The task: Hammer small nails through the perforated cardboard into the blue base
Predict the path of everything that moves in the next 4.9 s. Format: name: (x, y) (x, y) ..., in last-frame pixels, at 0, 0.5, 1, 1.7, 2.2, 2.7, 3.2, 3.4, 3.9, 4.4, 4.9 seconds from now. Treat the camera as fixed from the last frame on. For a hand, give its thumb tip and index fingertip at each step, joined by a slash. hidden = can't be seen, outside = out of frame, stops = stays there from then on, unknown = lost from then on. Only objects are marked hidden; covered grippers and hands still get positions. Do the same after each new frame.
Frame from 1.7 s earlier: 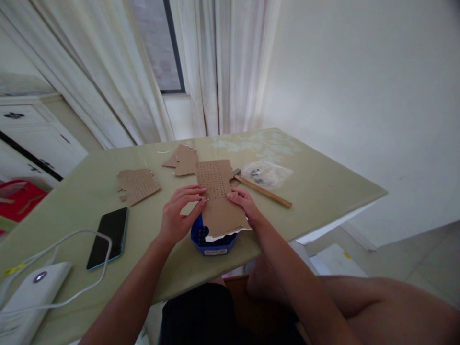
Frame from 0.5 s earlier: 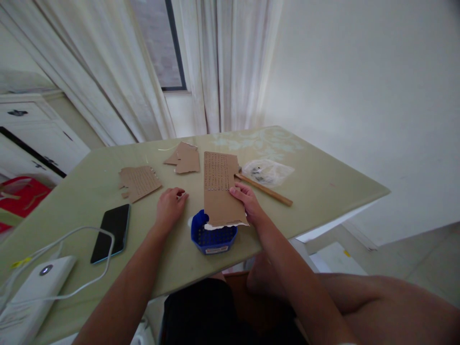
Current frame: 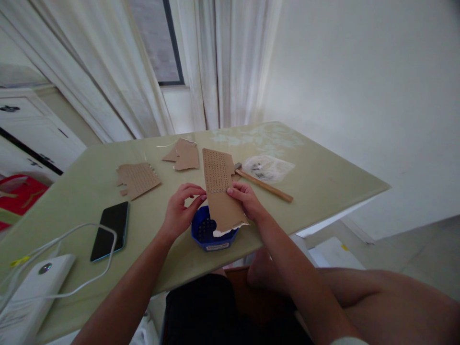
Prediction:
small metal nail: hidden hidden hidden (202, 194) (199, 191) (181, 183) (183, 190) (182, 190) hidden hidden hidden
left hand: (205, 195)/(206, 196) (204, 197)/(206, 200) (199, 191)/(200, 179) (200, 194)/(204, 195) (196, 192)/(199, 192) (181, 182)/(182, 183) (180, 189)/(180, 192) (181, 190)/(181, 193) (184, 191)/(184, 193) (207, 197)/(206, 199) (207, 198)/(206, 202)

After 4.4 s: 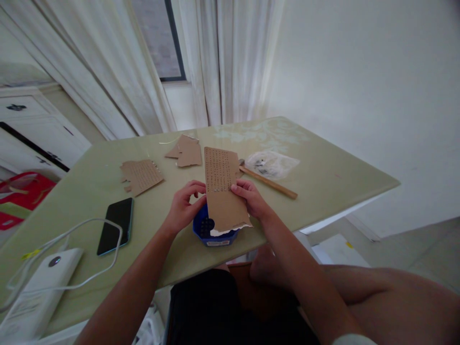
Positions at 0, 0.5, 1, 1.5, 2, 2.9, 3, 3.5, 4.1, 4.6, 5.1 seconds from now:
small metal nail: hidden hidden hidden (211, 193) (207, 192) (189, 182) (175, 172) (178, 190) (187, 192) hidden hidden
left hand: (210, 193)/(209, 195) (210, 195)/(208, 198) (206, 190)/(207, 181) (208, 193)/(210, 195) (205, 191)/(209, 191) (187, 180)/(187, 182) (177, 174)/(178, 176) (176, 188)/(176, 191) (185, 195)/(184, 194) (191, 184)/(191, 184) (211, 196)/(204, 202)

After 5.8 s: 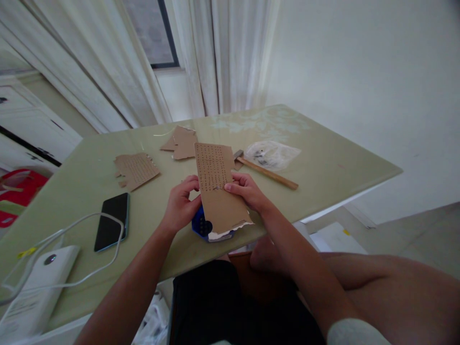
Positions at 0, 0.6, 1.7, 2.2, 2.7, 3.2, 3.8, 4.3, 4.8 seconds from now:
large perforated cardboard sheet: (219, 188) (220, 185) (219, 187) (221, 181) (221, 180) (220, 179) (223, 187) (225, 186) (219, 189)
small metal nail: hidden (212, 186) (207, 183) (175, 168) (177, 185) (179, 184) hidden hidden hidden
left hand: (211, 191)/(207, 195) (208, 186)/(211, 186) (205, 185)/(208, 183) (175, 170)/(175, 172) (175, 183)/(176, 186) (177, 182)/(179, 185) (212, 192)/(212, 193) (212, 190)/(207, 196) (214, 192)/(216, 186)
right hand: (224, 187)/(217, 181) (229, 180)/(223, 185) (227, 180)/(222, 187) (228, 179)/(224, 182) (229, 179)/(225, 182) (229, 179)/(224, 180) (231, 185)/(223, 184) (229, 186)/(222, 185) (224, 188)/(217, 184)

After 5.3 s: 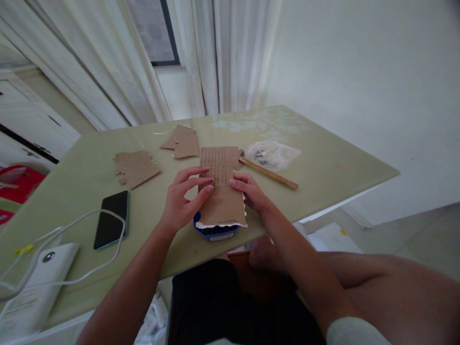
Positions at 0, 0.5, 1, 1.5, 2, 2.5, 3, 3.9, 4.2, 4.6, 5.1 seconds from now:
large perforated cardboard sheet: (220, 186) (220, 189) (220, 190) (219, 190) (218, 190) (224, 180) (221, 180) (223, 175) (224, 179) (207, 160) (205, 177)
small metal nail: hidden (214, 187) (212, 186) (210, 186) (204, 183) (176, 180) (181, 181) hidden hidden hidden hidden
left hand: (209, 185)/(212, 181) (210, 187)/(212, 186) (209, 185)/(212, 184) (208, 184)/(212, 184) (207, 182)/(205, 182) (175, 178)/(175, 182) (179, 180)/(179, 183) (185, 173)/(188, 174) (203, 178)/(208, 175) (207, 173)/(205, 166) (206, 183)/(202, 180)
right hand: (229, 182)/(223, 184) (226, 184)/(219, 187) (226, 184)/(219, 187) (226, 184)/(219, 188) (224, 187)/(217, 188) (231, 178)/(225, 179) (227, 178)/(224, 180) (231, 175)/(226, 175) (231, 178)/(225, 176) (215, 156)/(211, 156) (209, 173)/(206, 172)

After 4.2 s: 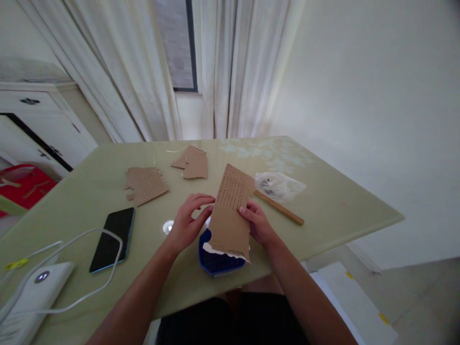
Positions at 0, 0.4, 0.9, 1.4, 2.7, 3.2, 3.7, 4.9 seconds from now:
large perforated cardboard sheet: (232, 209) (220, 190) (214, 205) (215, 202) (214, 201) (213, 205) (211, 207) (211, 208)
left hand: (213, 206)/(217, 203) (218, 202)/(216, 194) (215, 211)/(211, 207) (209, 206)/(214, 204) (217, 211)/(211, 213) (216, 211)/(210, 215) unknown
right hand: (240, 209)/(233, 205) (229, 188)/(224, 186) (220, 202)/(215, 199) (218, 200)/(212, 198) (225, 196)/(215, 194) (224, 200)/(214, 194) (219, 204)/(213, 201) (216, 203)/(211, 202)

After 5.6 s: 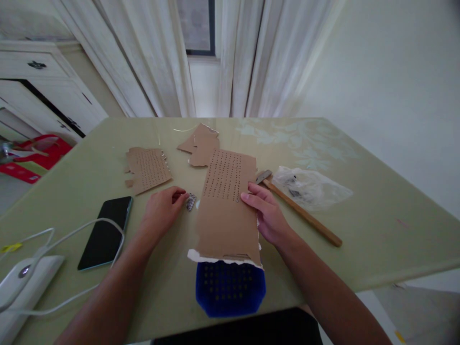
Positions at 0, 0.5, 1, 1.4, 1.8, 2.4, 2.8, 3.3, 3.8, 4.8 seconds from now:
large perforated cardboard sheet: (228, 203) (220, 221) (214, 229) (220, 216) (221, 214) (218, 219) (218, 220) (229, 207) (243, 244) (234, 247)
small metal nail: hidden hidden hidden hidden hidden (217, 220) (214, 221) (183, 189) (191, 190) (195, 194)
left hand: (187, 194)/(187, 197) (223, 226)/(215, 231) (217, 229)/(222, 223) (215, 209)/(212, 197) (220, 224)/(224, 213) (212, 220)/(215, 221) (208, 218)/(211, 222) (179, 181)/(174, 185) (195, 188)/(191, 193) (197, 190)/(196, 196)
right hand: (239, 196)/(231, 189) (237, 209)/(221, 201) (229, 219)/(220, 214) (232, 211)/(222, 198) (225, 217)/(217, 199) (223, 225)/(220, 208) (222, 227)/(221, 211) (235, 206)/(229, 192) (244, 235)/(240, 222) (234, 228)/(235, 227)

